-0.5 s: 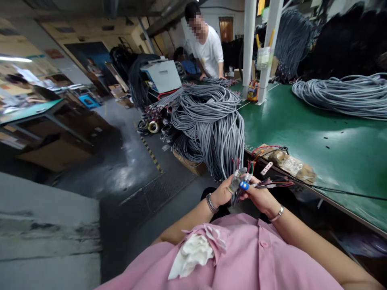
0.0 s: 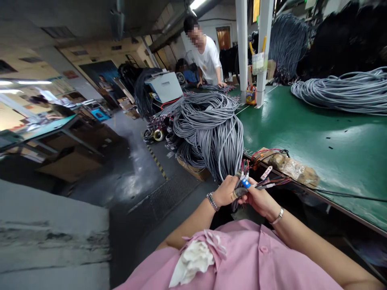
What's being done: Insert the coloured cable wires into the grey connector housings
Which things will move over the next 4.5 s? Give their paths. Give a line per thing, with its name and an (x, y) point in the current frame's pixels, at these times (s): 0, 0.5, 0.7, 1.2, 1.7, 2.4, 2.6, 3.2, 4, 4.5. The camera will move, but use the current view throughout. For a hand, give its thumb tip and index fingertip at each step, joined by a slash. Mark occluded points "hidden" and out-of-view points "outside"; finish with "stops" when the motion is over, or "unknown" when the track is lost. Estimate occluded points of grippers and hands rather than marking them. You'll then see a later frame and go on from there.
bunch of grey cables with coloured wire ends: (242, 184) (242, 182) (239, 181) (224, 175) (227, 173) (229, 182) (239, 183) (239, 189) (245, 191) (248, 188)
left hand: (246, 192)/(247, 181) (245, 188)/(244, 179) (242, 186)/(243, 177) (227, 169)/(231, 168) (232, 171)/(233, 172) (240, 185)/(242, 176) (251, 192)/(250, 182) (246, 192)/(243, 202) (255, 196)/(254, 206) (259, 191)/(256, 197)
right hand: (244, 183)/(239, 182) (245, 186)/(241, 186) (243, 187)/(237, 184) (233, 198)/(230, 185) (228, 197)/(227, 188) (239, 194)/(235, 194) (238, 194)/(235, 192) (249, 207)/(242, 201) (254, 190)/(256, 194) (259, 187)/(260, 190)

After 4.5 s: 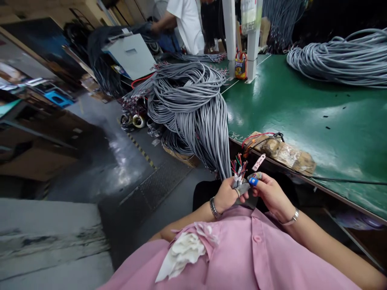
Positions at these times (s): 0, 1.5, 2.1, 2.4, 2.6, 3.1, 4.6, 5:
bunch of grey cables with coloured wire ends: (238, 182) (229, 180) (232, 184) (237, 186) (230, 183) (232, 184) (228, 179) (229, 177)
left hand: (251, 185)/(247, 191) (240, 181)/(238, 189) (245, 187)/(240, 190) (249, 197)/(244, 196) (242, 188)/(240, 194) (244, 186)/(241, 192) (240, 181)/(238, 187) (241, 180)/(238, 186)
right hand: (251, 180)/(252, 182) (255, 186)/(250, 184) (253, 187)/(253, 190) (251, 184)/(251, 186) (257, 180)/(254, 183) (247, 183)/(248, 186) (248, 176)/(249, 179) (262, 172)/(261, 176)

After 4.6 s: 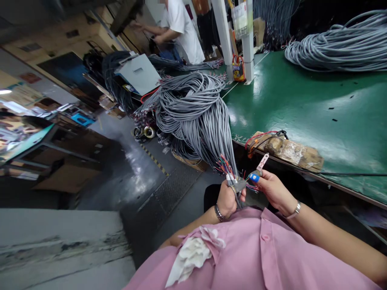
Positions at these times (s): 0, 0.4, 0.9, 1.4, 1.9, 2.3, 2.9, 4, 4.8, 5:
bunch of grey cables with coloured wire ends: (233, 180) (234, 179) (242, 172) (244, 170) (240, 176) (242, 173) (239, 176) (241, 179) (240, 175) (238, 176)
left hand: (244, 182)/(244, 187) (245, 181)/(244, 187) (254, 178)/(251, 182) (255, 177)/(253, 182) (255, 181)/(252, 188) (256, 177)/(254, 182) (254, 180)/(252, 185) (254, 179)/(252, 184) stops
right hand: (252, 176)/(254, 179) (266, 171)/(266, 175) (270, 159)/(265, 166) (271, 154)/(260, 157) (270, 156)/(260, 162) (272, 155)/(258, 162) (275, 155)/(261, 160) (276, 154)/(262, 160) (269, 153)/(261, 158) (275, 156)/(261, 163)

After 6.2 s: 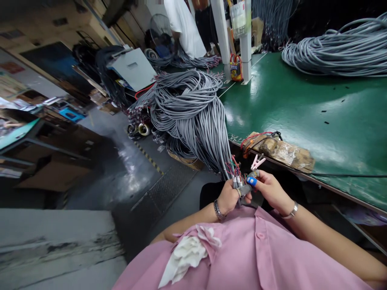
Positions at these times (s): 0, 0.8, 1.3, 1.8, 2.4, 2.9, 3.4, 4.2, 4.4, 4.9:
bunch of grey cables with coloured wire ends: (238, 182) (231, 179) (231, 178) (234, 181) (233, 178) (237, 173) (233, 175) (236, 174) stops
left hand: (251, 186)/(249, 192) (244, 180)/(245, 187) (245, 180)/(245, 186) (247, 183)/(244, 191) (248, 183)/(247, 189) (251, 177)/(251, 184) (248, 179)/(248, 185) (251, 176)/(251, 183) stops
right hand: (249, 179)/(251, 183) (246, 178)/(247, 181) (250, 176)/(254, 180) (249, 176)/(251, 178) (267, 160)/(257, 167) (264, 156)/(255, 161) (263, 158)/(255, 160) unknown

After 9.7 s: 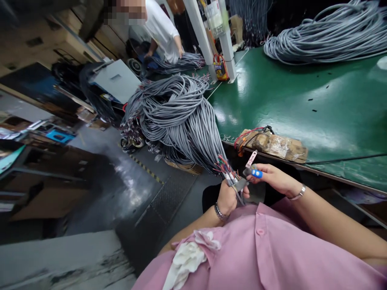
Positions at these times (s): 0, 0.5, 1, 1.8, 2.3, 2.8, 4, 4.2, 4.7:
bunch of grey cables with coloured wire ends: (232, 180) (233, 183) (229, 179) (231, 171) (232, 172) (234, 173) (234, 171) (234, 171) (231, 175)
right hand: (253, 177)/(250, 178) (245, 176)/(247, 180) (247, 176)/(251, 178) (257, 157)/(256, 165) (259, 153)/(249, 161) (260, 151)/(250, 158) stops

